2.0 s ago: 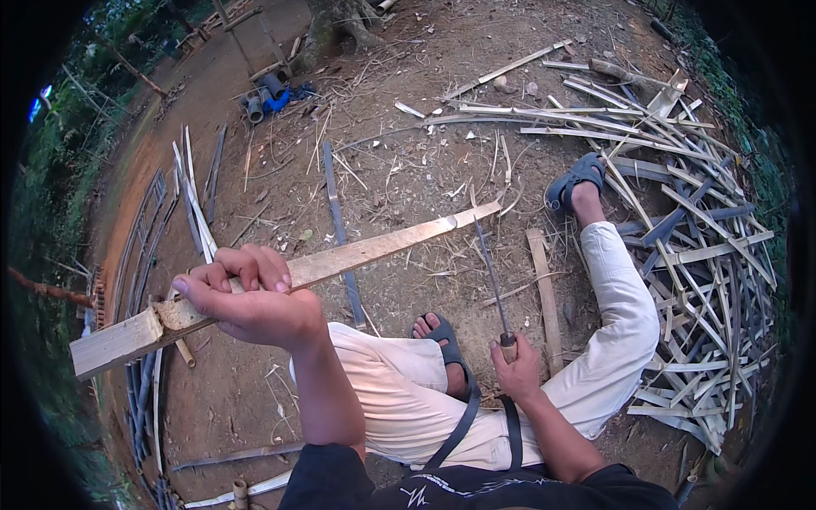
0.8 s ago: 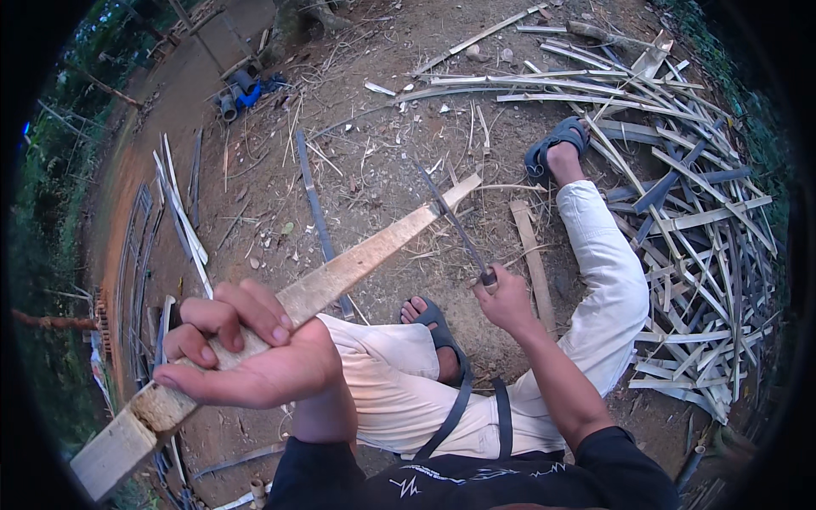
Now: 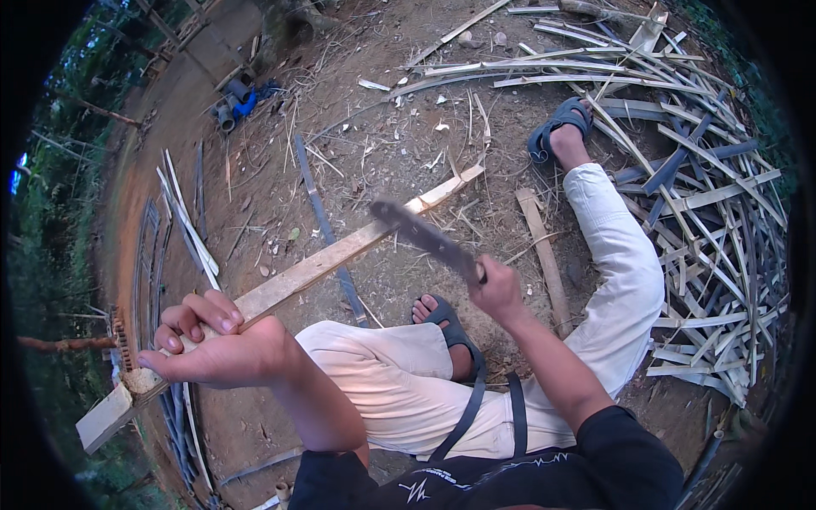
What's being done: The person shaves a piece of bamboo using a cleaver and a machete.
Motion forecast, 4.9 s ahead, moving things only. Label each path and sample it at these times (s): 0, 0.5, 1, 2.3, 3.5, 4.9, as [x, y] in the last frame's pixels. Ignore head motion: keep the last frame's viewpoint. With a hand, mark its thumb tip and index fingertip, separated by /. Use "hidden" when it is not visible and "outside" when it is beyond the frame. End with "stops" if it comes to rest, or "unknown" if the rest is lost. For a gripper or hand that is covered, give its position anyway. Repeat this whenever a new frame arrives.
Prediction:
long split bamboo strip: [321, 261] [319, 255] [311, 266] [327, 300] [370, 289] [424, 164]
perforated cleaver with wooden handle: [431, 240] [500, 190] [500, 202] [477, 212] [414, 253] [505, 292]
left hand: [132, 353]/[180, 335] [129, 351]/[176, 321] [128, 355]/[179, 329] [159, 385]/[223, 369] [137, 453]/[195, 453] [385, 308]/[398, 290]
right hand: [477, 271]/[487, 264] [513, 227]/[520, 226] [518, 231]/[524, 230] [500, 254]/[510, 248] [461, 304]/[470, 295] [445, 268]/[443, 273]

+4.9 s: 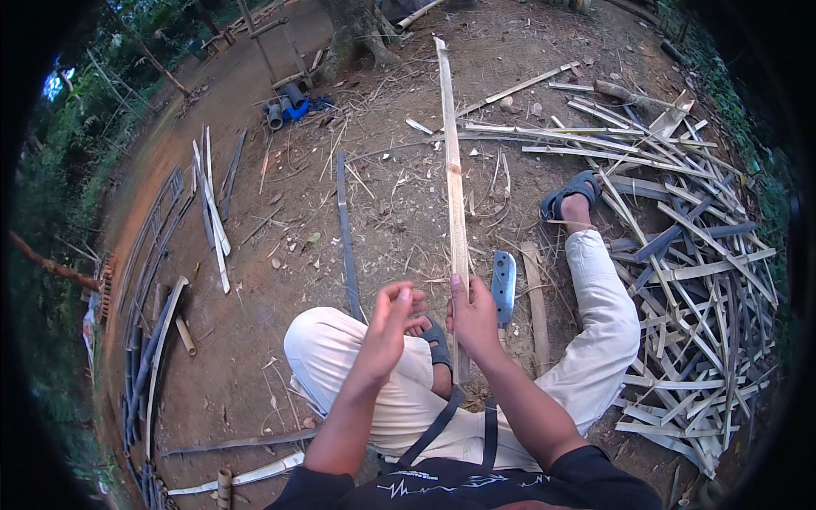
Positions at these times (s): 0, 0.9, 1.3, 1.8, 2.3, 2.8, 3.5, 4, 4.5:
long split bamboo strip: [455, 191] [475, 239] [486, 242] [381, 268] [361, 272] [378, 258] [386, 263] [375, 245] [309, 215]
perforated cleaver with wooden handle: [505, 287] [505, 287] [505, 287] [502, 290] [513, 286] [337, 316] [383, 319] [382, 279] [287, 147]
left hand: [401, 291]/[411, 284] [342, 357]/[360, 381] [469, 361]/[452, 338] [297, 364]/[298, 347] [274, 367]/[276, 351] [274, 367]/[274, 351] [283, 373]/[284, 357] [245, 343]/[247, 311] [202, 207]/[247, 205]
right hand: [453, 278]/[450, 285] [463, 263]/[460, 273] [489, 254]/[475, 272] [484, 332]/[507, 322] [501, 315]/[515, 316] [448, 372]/[456, 339] [481, 343]/[476, 310] [459, 357]/[456, 316] [378, 284]/[388, 214]

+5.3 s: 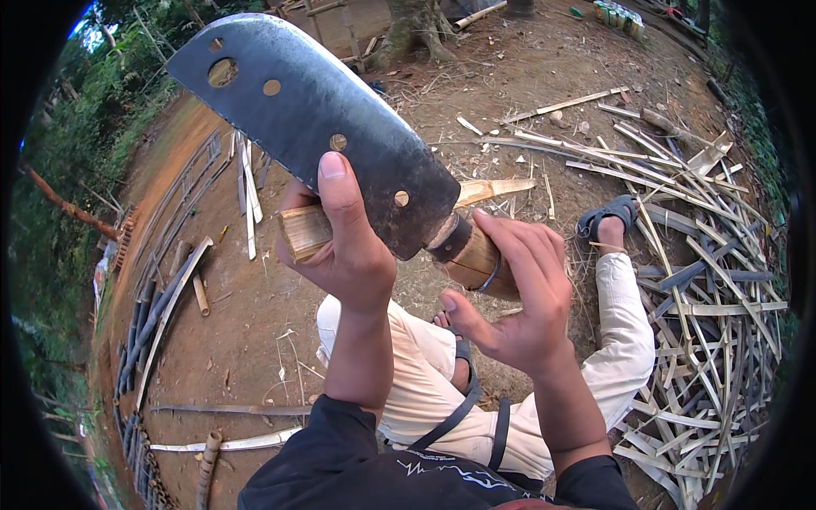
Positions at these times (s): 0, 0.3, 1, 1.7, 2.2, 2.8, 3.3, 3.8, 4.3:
long split bamboo strip: [467, 193] [463, 194] [486, 193] [462, 192] [459, 195] [462, 192] [475, 207] [480, 243] [475, 258]
perforated cleaver with wooden handle: [338, 140] [333, 148] [351, 166] [348, 162] [334, 162] [337, 159] [355, 198] [431, 277] [465, 268]
left hand: [326, 162]/[335, 147] [320, 175]/[324, 155] [352, 198]/[346, 164] [312, 178]/[311, 155] [323, 202]/[322, 178] [316, 182]/[322, 167] [250, 286]/[339, 207] [302, 372]/[369, 363] [335, 399]/[380, 386]
right hand: [454, 293]/[484, 217] [480, 295]/[489, 233] [463, 301]/[495, 219] [475, 312]/[510, 258] [500, 304]/[489, 266] [479, 317]/[501, 273] [460, 315]/[483, 228] [487, 338]/[505, 324] [506, 325]/[519, 322]

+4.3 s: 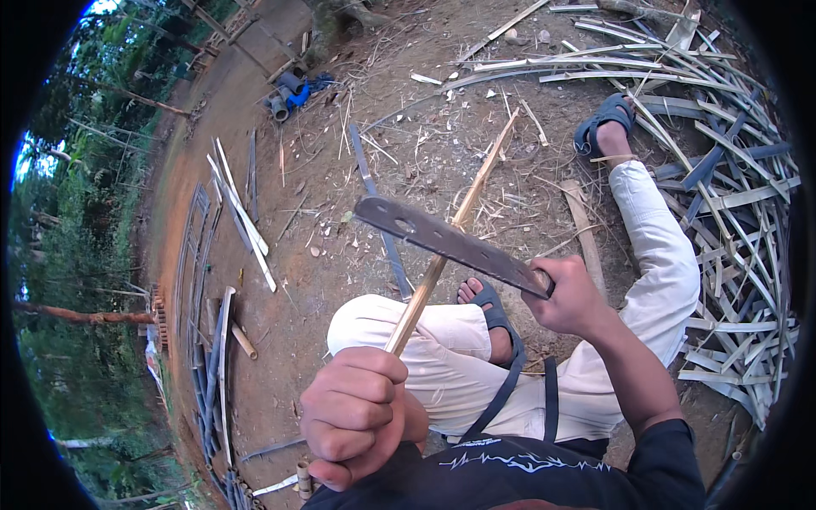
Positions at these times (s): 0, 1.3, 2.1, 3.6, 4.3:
long split bamboo strip: [436, 268] [447, 254] [445, 271] [432, 250] [387, 252]
perforated cleaver with wooden handle: [459, 249] [438, 293] [385, 393] [531, 156] [470, 221]
left hand: [310, 474]/[370, 437] [327, 471]/[379, 442] outside [184, 466]/[238, 465] [184, 445]/[197, 419]
right hand: [523, 299]/[537, 289] [512, 290]/[522, 280] [487, 356]/[488, 336] [555, 189]/[558, 188] [518, 271]/[524, 253]

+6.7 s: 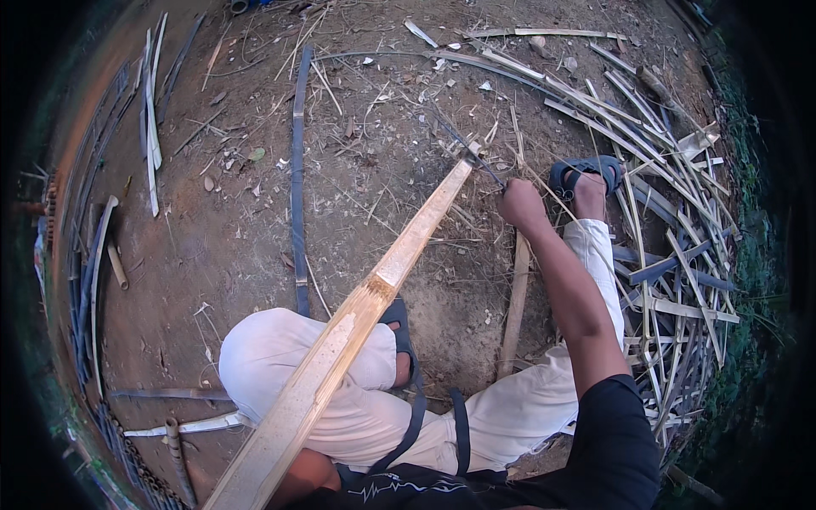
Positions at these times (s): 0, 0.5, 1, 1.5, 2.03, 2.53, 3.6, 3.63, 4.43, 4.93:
long split bamboo strip: hidden [347, 306] hidden hidden [288, 409] [375, 324] [362, 335] [362, 335] [373, 339] [357, 347]
perforated cleaver with wooden handle: [474, 153] [490, 199] [466, 273] [491, 276] [302, 390] [332, 400] [428, 275] [411, 296] [490, 270] [457, 295]
right hand: [507, 201]/[513, 200] [502, 238]/[510, 237] [468, 317]/[477, 320] [482, 334]/[487, 332] [405, 431]/[419, 417] [418, 424]/[435, 414] [460, 322]/[448, 339] [453, 336]/[440, 352] [479, 327]/[465, 341] [472, 344]/[462, 357]

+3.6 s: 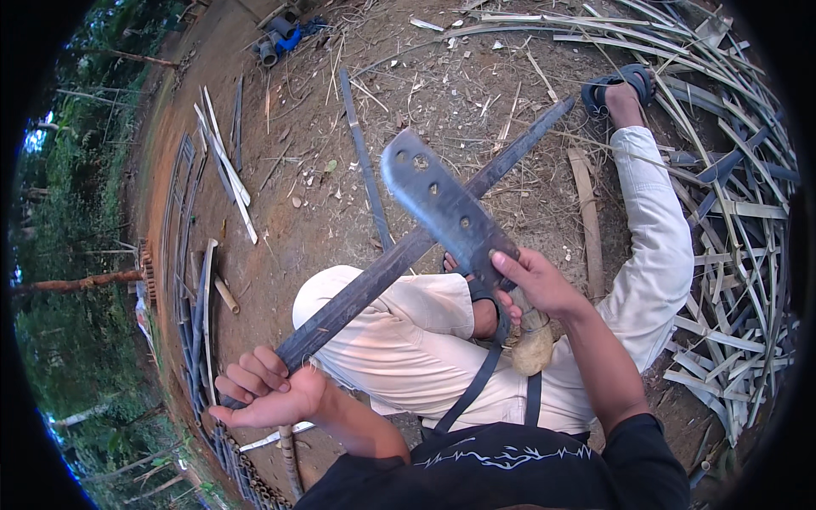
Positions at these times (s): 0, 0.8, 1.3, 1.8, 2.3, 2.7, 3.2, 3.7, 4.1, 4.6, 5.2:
long split bamboo strip: [411, 249] [420, 249] [407, 259] [409, 257] [400, 266] [400, 276] [413, 277] [442, 280] [435, 281] [434, 281] [403, 267]
perforated cleaver with wooden handle: [456, 217] [522, 178] [503, 211] [497, 225] [481, 240] [494, 226] [532, 207] [500, 230] [497, 219] [500, 225] [542, 161]
left hand: [205, 408]/[249, 398] [202, 422]/[246, 415] [203, 413]/[241, 404] [197, 417]/[231, 408] [199, 421]/[238, 410] [200, 435]/[242, 422] [206, 468]/[245, 444] [231, 503]/[267, 472] [233, 503]/[268, 473] [235, 491]/[272, 463] [163, 479]/[194, 465]
right hand: [503, 247]/[499, 269] [528, 235]/[522, 255] [529, 257]/[526, 275] [526, 270]/[521, 290] [512, 292]/[507, 309] [534, 271]/[529, 294] [560, 270]/[558, 275] [558, 312]/[535, 262] [564, 297]/[536, 246] [577, 269]/[553, 221] [577, 216]/[562, 177]

